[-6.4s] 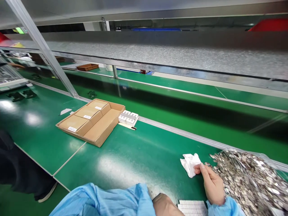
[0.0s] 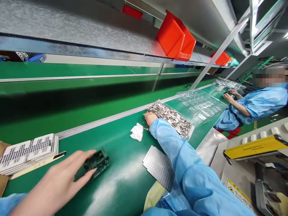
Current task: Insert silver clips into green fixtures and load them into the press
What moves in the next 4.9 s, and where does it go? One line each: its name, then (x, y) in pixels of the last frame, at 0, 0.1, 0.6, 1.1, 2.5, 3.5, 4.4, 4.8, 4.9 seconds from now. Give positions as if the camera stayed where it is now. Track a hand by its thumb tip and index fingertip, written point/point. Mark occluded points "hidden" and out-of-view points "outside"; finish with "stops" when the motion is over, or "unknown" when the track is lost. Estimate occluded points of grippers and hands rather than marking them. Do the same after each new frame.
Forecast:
green plastic fixture: hidden (106, 167) (112, 170) (122, 167) (133, 170) (160, 186) (168, 152) (165, 148) (165, 146)
silver gridded sheet: (159, 166) (159, 166) (159, 166) (159, 166) (159, 166) (159, 166) (162, 175) stops
small silver clip: hidden hidden (146, 122) (147, 161) (140, 170) (167, 188) hidden hidden hidden
right hand: (147, 118)/(144, 117) (146, 118)/(144, 118) (148, 121)/(144, 121) (149, 159)/(148, 161) (137, 169)/(139, 169) (166, 185)/(169, 186) (174, 193)/(170, 199) (184, 183)/(173, 195) (183, 180)/(174, 193)

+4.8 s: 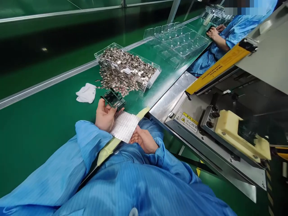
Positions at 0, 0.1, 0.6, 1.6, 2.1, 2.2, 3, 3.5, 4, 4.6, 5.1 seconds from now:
green plastic fixture: (113, 100) (112, 98) (100, 95) (81, 97) (100, 103) (108, 104) (125, 105) (124, 105) (123, 116) (126, 118) (125, 115)
silver gridded sheet: (124, 127) (124, 126) (123, 120) (116, 116) (124, 122) (125, 122) (119, 118) stops
left hand: (121, 106)/(110, 102) (120, 104)/(109, 101) (109, 100)/(100, 95) (92, 99)/(84, 97) (109, 111)/(100, 104) (115, 111)/(107, 104) (131, 110)/(124, 103) (129, 110)/(122, 103) (123, 119)/(121, 111) (124, 121)/(123, 112) (126, 122)/(127, 114)
right hand: (137, 127)/(130, 138) (134, 125)/(130, 137) (134, 117)/(130, 130) (130, 118)/(121, 119) (142, 120)/(136, 114) (146, 123)/(144, 117) (134, 132)/(131, 136) (139, 134)/(138, 135) (136, 121)/(136, 123) (125, 117)/(129, 121) (133, 120)/(135, 105)

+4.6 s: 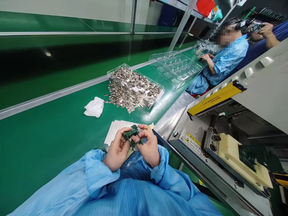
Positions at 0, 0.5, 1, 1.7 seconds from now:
green plastic fixture: (134, 136) (133, 134) (167, 158) outside
left hand: (132, 140)/(131, 130) (136, 142)/(135, 132) (159, 165)/(163, 144) (270, 177)/(260, 148)
right hand: (134, 136)/(137, 140) (143, 142)/(145, 125) (171, 183)/(173, 141) outside

